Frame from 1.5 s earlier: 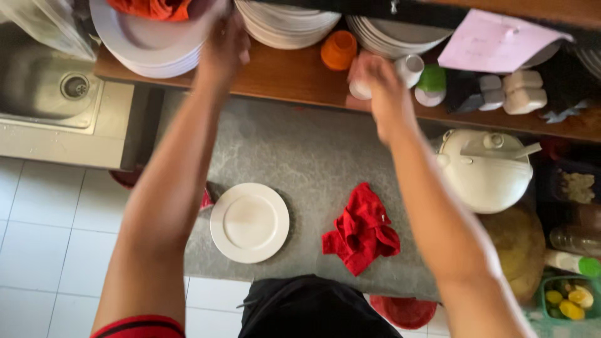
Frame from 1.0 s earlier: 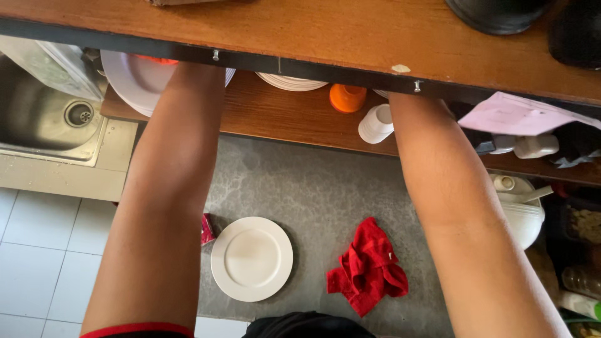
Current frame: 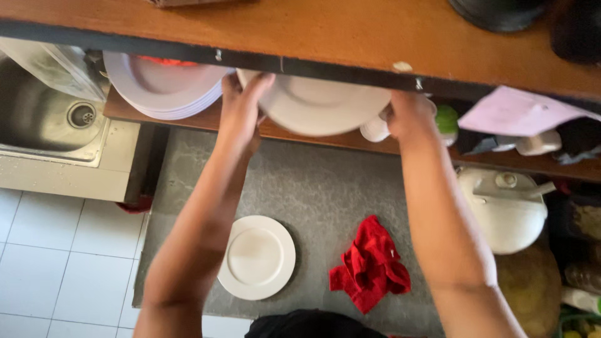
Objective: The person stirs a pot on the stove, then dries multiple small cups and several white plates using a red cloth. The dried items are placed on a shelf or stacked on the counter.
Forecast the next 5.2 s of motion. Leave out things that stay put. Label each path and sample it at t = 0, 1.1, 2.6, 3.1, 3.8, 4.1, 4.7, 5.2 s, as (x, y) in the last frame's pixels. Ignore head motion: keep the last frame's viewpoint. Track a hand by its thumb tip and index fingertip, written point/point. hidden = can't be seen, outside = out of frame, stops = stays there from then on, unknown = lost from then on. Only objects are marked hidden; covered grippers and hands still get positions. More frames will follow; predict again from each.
red cloth: (370, 266) (370, 266) (362, 277) (380, 285) (355, 302) (395, 275) (398, 272) (445, 266)
stack of white plates: (319, 97) (350, 222) (341, 205) stops
white plate: hidden (346, 221) (333, 197) (340, 241) (366, 285) (370, 303) (396, 301) (375, 278)
left hand: (263, 78)/(247, 68) (312, 230)/(301, 225) (305, 209)/(291, 209) (304, 245)/(316, 236) (308, 283)/(328, 270) (313, 290)/(333, 275) (343, 278)/(354, 270) (313, 277)/(327, 260)
right hand: (378, 75)/(387, 69) (370, 232)/(371, 222) (368, 271)/(382, 250) (391, 280)/(410, 254) (341, 324)/(343, 288) (393, 285)/(394, 259) (387, 273)/(382, 249) (459, 259)/(464, 245)

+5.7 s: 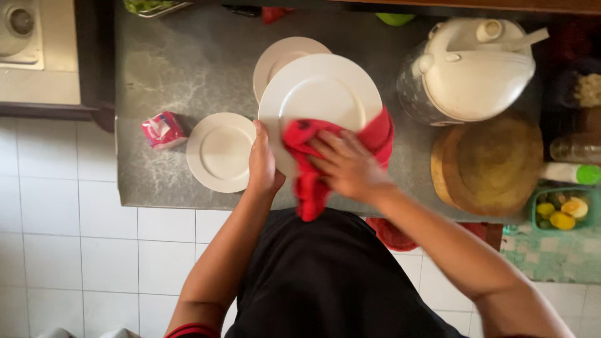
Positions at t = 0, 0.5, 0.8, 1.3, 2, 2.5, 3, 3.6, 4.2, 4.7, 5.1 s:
red cloth: (324, 150) (338, 150) (386, 96) (348, 173) (383, 152) (346, 156) (350, 156) (358, 158) (315, 119) (326, 97) (337, 91)
white plate: (319, 115) (309, 115) (330, 144) (259, 130) (211, 161) (218, 150) stops
white plate: (289, 54) (289, 54) (289, 54) (289, 54) (289, 54) (289, 54) (285, 76) (282, 82) (320, 124) (315, 148) (304, 130)
left hand: (257, 123)/(284, 114) (248, 123)/(275, 115) (276, 134)/(294, 133) (231, 149)/(240, 144) (196, 180)/(201, 180) (208, 169)/(201, 190) (281, 111)/(259, 119) (273, 109)/(259, 106) (283, 127)/(297, 119) (283, 134)/(298, 141) (265, 122)/(287, 117)
right hand: (327, 169)/(317, 146) (342, 168)/(328, 148) (374, 119)/(369, 95) (380, 149)/(364, 145) (415, 135)/(398, 122) (357, 156)/(364, 135) (361, 162)/(367, 142) (350, 169)/(366, 159) (326, 138)/(304, 116) (321, 108)/(303, 93) (330, 106)/(318, 94)

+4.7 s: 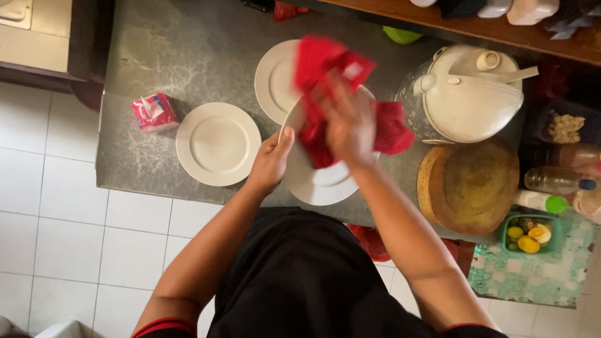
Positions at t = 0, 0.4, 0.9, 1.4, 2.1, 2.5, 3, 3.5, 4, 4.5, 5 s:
red cloth: (338, 99) (348, 94) (363, 110) (332, 62) (345, 108) (379, 103) (305, 198) (384, 171) (370, 169) (370, 171) (361, 175)
white plate: (329, 146) (320, 126) (302, 99) (329, 153) (324, 113) (304, 122) (277, 121) (212, 146) (216, 151) (219, 143) (209, 142)
left hand: (289, 129)/(301, 139) (274, 115)/(294, 114) (240, 105)/(264, 98) (279, 124)/(297, 128) (257, 109)/(286, 101) (233, 117)/(261, 109) (216, 135)/(235, 125) (171, 170)/(184, 161) (180, 167)/(189, 166) (189, 156)/(187, 175) (274, 120)/(265, 127)
right hand: (331, 109)/(316, 91) (339, 108)/(329, 95) (342, 135)/(340, 113) (324, 104)/(317, 80) (292, 152)/(297, 111) (388, 126)/(375, 110) (316, 167)/(306, 156) (418, 152)/(394, 141) (407, 149)/(384, 140) (408, 151)/(382, 143) (353, 175)/(372, 156)

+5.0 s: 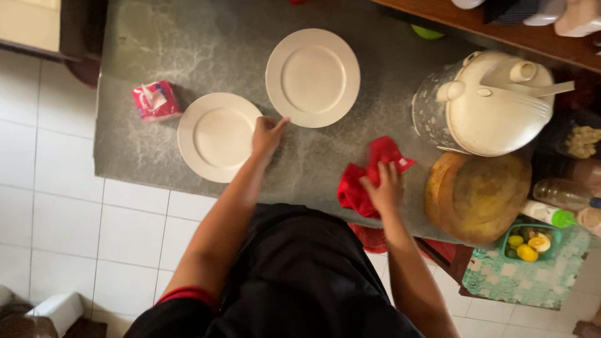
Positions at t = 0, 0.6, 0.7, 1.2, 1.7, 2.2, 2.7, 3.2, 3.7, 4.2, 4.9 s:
red cloth: (370, 178) (371, 179) (367, 181) (370, 157) (341, 148) (306, 158) (326, 158) (270, 221) (344, 153) (368, 230) (351, 208)
white plate: (313, 78) (311, 80) (310, 78) (316, 106) (298, 182) (275, 184) (258, 180) (279, 137) (285, 138) (205, 134) (218, 140)
left hand: (284, 118)/(273, 123) (286, 106)/(272, 110) (285, 101)/(275, 101) (269, 111)/(282, 102) (242, 163)/(267, 158) (215, 160)/(243, 153) (193, 154)/(219, 145) (218, 130)/(214, 106) (239, 149)/(249, 133) (160, 137)/(173, 125) (183, 143)/(187, 142)
right hand: (362, 179)/(384, 160) (370, 185)/(376, 166) (371, 182)/(382, 164) (363, 174)/(386, 144) (299, 159)/(309, 134) (264, 172)/(272, 151) (313, 178)/(327, 153) (290, 166)/(298, 141) (325, 187)/(331, 161) (379, 213)/(391, 211) (363, 202)/(382, 192)

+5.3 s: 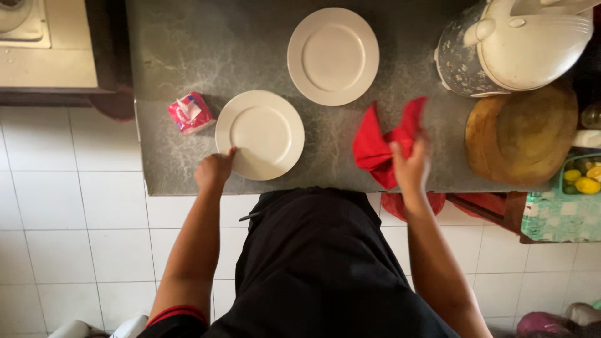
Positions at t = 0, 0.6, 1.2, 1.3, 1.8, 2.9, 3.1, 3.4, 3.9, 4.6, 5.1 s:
red cloth: (385, 143) (380, 130) (407, 132) (408, 124) (358, 95) (369, 124) (418, 101) (395, 64) (409, 143) (359, 156) (412, 157)
white plate: (332, 56) (354, 12) (358, 11) (362, 10) (411, 111) (400, 93) (385, 100) (405, 139) (344, 107) (279, 98) (248, 133)
left hand: (235, 148)/(220, 162) (311, 75)/(285, 66) (313, 54)/(303, 49) (314, 53)/(306, 48) (307, 101)/(326, 97) (293, 88)/(319, 86) (277, 87)/(303, 83) (313, 103)/(330, 104) (252, 109)/(275, 99) (223, 117)/(228, 106) (212, 147)/(218, 142)
right hand: (392, 145)/(412, 134) (375, 145)/(388, 123) (407, 131)/(424, 115) (405, 125)/(426, 107) (333, 137)/(341, 107) (350, 160)/(342, 133) (404, 144)/(396, 118) (370, 119)/(355, 92) (414, 128)/(421, 101) (421, 118)/(405, 106) (436, 141)/(416, 132)

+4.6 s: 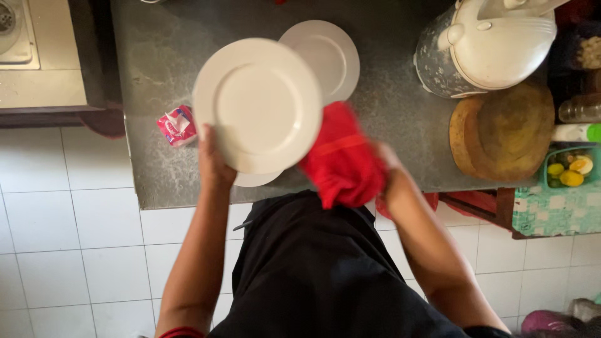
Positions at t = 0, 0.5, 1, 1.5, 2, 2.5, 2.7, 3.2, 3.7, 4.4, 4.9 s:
red cloth: (343, 158) (394, 156) (388, 155) (388, 156) (380, 158) (372, 146) (371, 101) (389, 106) (385, 124) (399, 92) (323, 187)
white plate: (257, 105) (235, 141) (243, 143) stops
white plate: (324, 56) (324, 56) (324, 56) (324, 56) (314, 61) (316, 63) (321, 79) (334, 122) (339, 111) (325, 99) (337, 99)
left hand: (207, 127)/(213, 117) (200, 158)/(207, 153) (218, 156)/(215, 169) (216, 136)/(206, 152) (293, 79)/(270, 72) (295, 73)/(288, 63) (294, 85)/(292, 80) (284, 118)/(300, 116) (280, 109)/(298, 102) (256, 97)/(275, 91) (269, 98)/(269, 85)
right hand: (398, 118)/(383, 108) (416, 140)/(397, 132) (407, 138)/(390, 134) (406, 140)/(391, 137) (393, 137)/(390, 132) (381, 124)/(383, 119) (368, 96)/(396, 72) (349, 133)/(348, 112) (362, 161)/(348, 149) (380, 137)/(370, 124) (399, 99)/(385, 85)

